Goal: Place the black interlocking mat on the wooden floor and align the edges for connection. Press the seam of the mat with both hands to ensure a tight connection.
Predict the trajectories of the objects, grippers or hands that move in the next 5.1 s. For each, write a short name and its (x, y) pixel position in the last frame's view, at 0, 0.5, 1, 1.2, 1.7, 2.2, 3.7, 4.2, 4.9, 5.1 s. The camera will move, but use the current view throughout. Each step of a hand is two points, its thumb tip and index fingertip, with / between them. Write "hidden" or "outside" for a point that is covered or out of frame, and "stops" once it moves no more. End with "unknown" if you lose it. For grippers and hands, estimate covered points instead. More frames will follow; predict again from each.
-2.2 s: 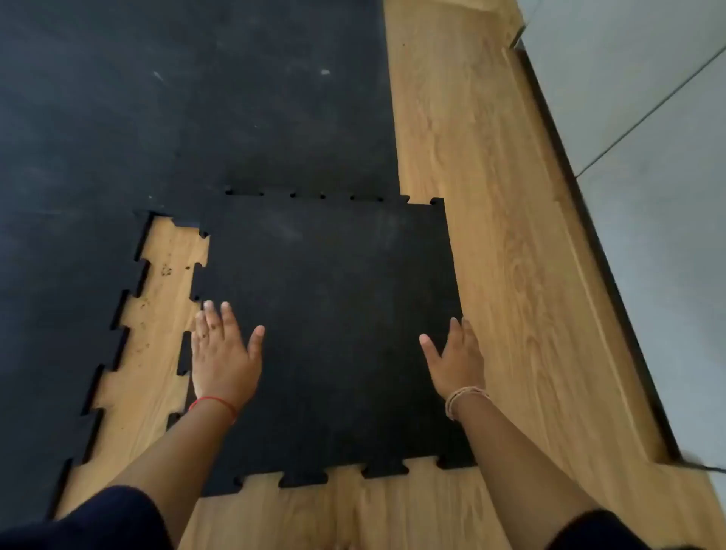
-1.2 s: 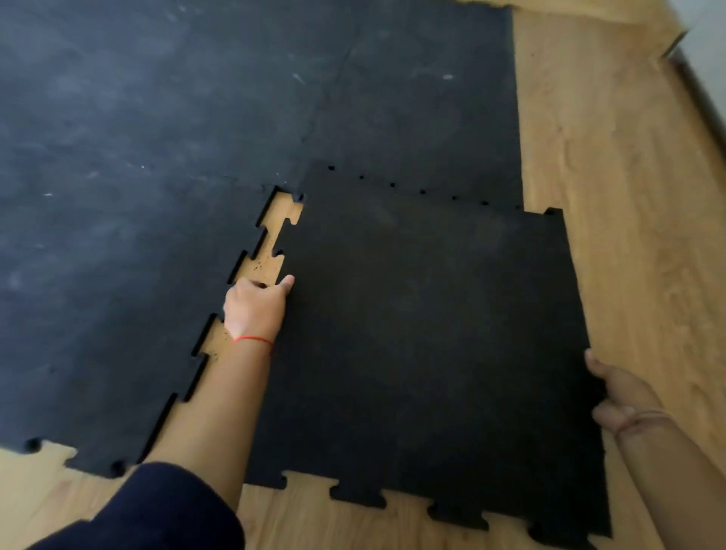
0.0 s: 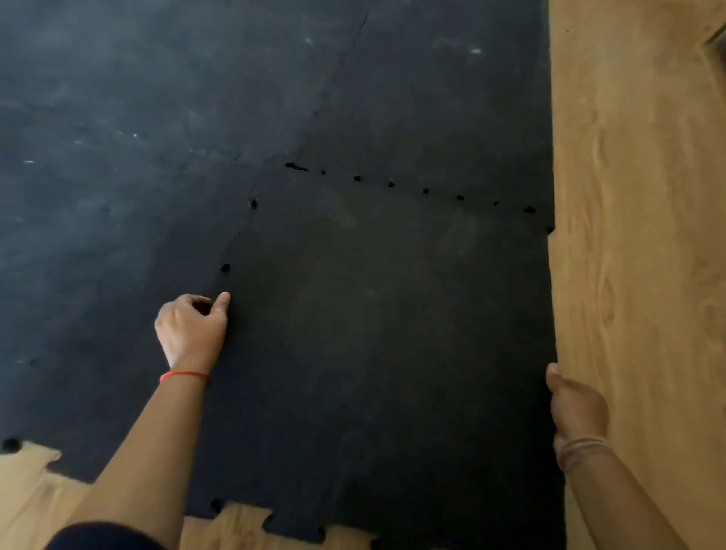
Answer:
black interlocking mat tile: (383, 357) (393, 339) (396, 351) (387, 349) (347, 330) (338, 338) (325, 322) (339, 328) stops
left hand: (222, 290)/(212, 305) (239, 275)/(212, 287) (227, 337)/(183, 341) (194, 409)/(159, 424) (166, 393)/(151, 432) (163, 466)/(107, 488) (212, 435)/(184, 408) (225, 428)/(203, 393) (230, 336)/(186, 333) (230, 336)/(190, 336)
right hand: (552, 360)/(554, 384) (532, 320)/(555, 349) (398, 268)/(426, 233) (246, 263)/(256, 217) (198, 331)/(211, 289) (178, 367)/(178, 329) (235, 414)/(174, 330) (256, 412)/(198, 326) (277, 344)/(218, 263) (278, 343)/(220, 262)

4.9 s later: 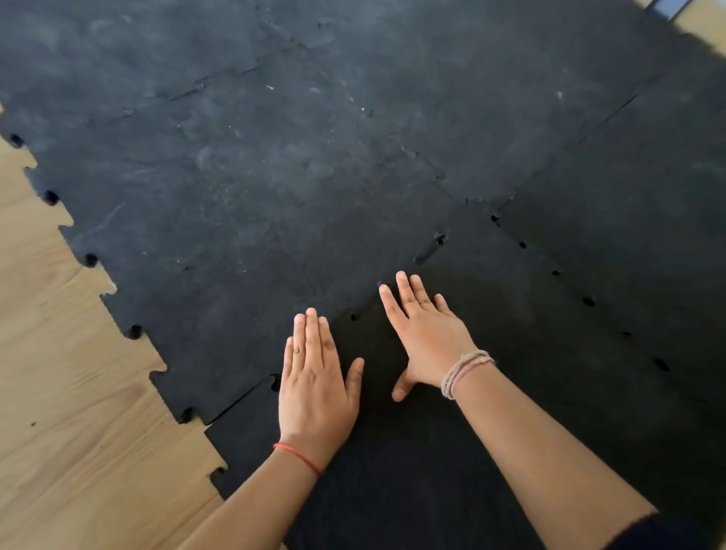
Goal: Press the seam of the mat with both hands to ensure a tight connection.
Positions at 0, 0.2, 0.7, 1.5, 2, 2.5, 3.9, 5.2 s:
black interlocking mat tile: (471, 429) (473, 431) (474, 436) (456, 443) (487, 445) (501, 433) (483, 447) (488, 413)
left hand: (357, 357)/(316, 323) (356, 356)/(317, 327) (363, 357)/(321, 308) (277, 415)/(241, 379) (361, 378)/(331, 332) (362, 363)/(344, 315) (313, 433)/(291, 384) (431, 301)/(413, 277)
right hand: (390, 390)/(382, 277) (390, 390)/(384, 276) (388, 385)/(376, 286) (374, 414)/(340, 313) (392, 405)/(398, 289) (396, 350)/(393, 281) (383, 412)/(372, 307) (455, 341)/(456, 238)

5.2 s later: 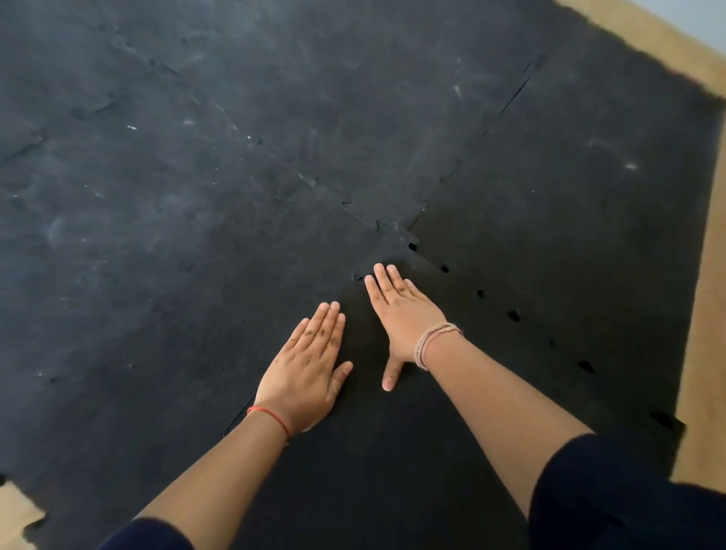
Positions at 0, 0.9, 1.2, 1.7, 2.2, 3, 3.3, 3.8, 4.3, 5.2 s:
black interlocking mat tile: (425, 459) (427, 450) (424, 429) (427, 421) (429, 425) (432, 426) (431, 422) (428, 416) (422, 416) (424, 422)
left hand: (350, 352)/(333, 320) (360, 343)/(342, 298) (405, 279)/(399, 235) (408, 270)/(410, 223) (409, 273)/(412, 227) (417, 309)/(399, 259) (412, 305)/(397, 262) (437, 320)/(418, 272) (491, 344)/(482, 299) (553, 390)/(547, 341)
right hand: (385, 383)/(370, 270) (389, 352)/(403, 249) (393, 337)/(460, 272) (397, 323)/(449, 282) (404, 334)/(449, 260) (402, 340)/(451, 278) (415, 331)/(463, 285) (437, 347)/(498, 307) (476, 375)/(532, 325) (544, 422)/(582, 374)

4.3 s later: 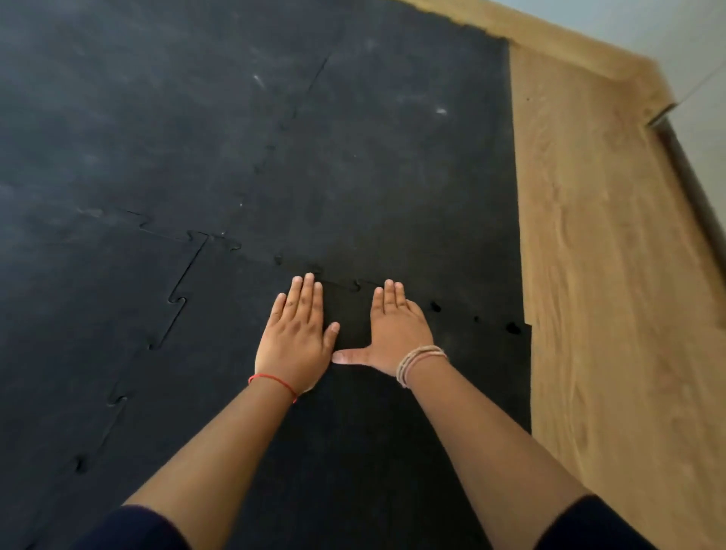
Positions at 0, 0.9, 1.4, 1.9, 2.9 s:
black interlocking mat tile: (295, 414) (296, 420) (304, 413) (299, 408) (313, 409)
left hand: (335, 315)/(313, 274) (409, 335)/(394, 291) (424, 343)/(397, 295) (472, 361)/(459, 309) (283, 290)/(266, 251)
right hand: (332, 351)/(379, 282) (409, 370)/(434, 310) (438, 366)/(480, 316) (459, 374)/(511, 326) (315, 332)/(369, 279)

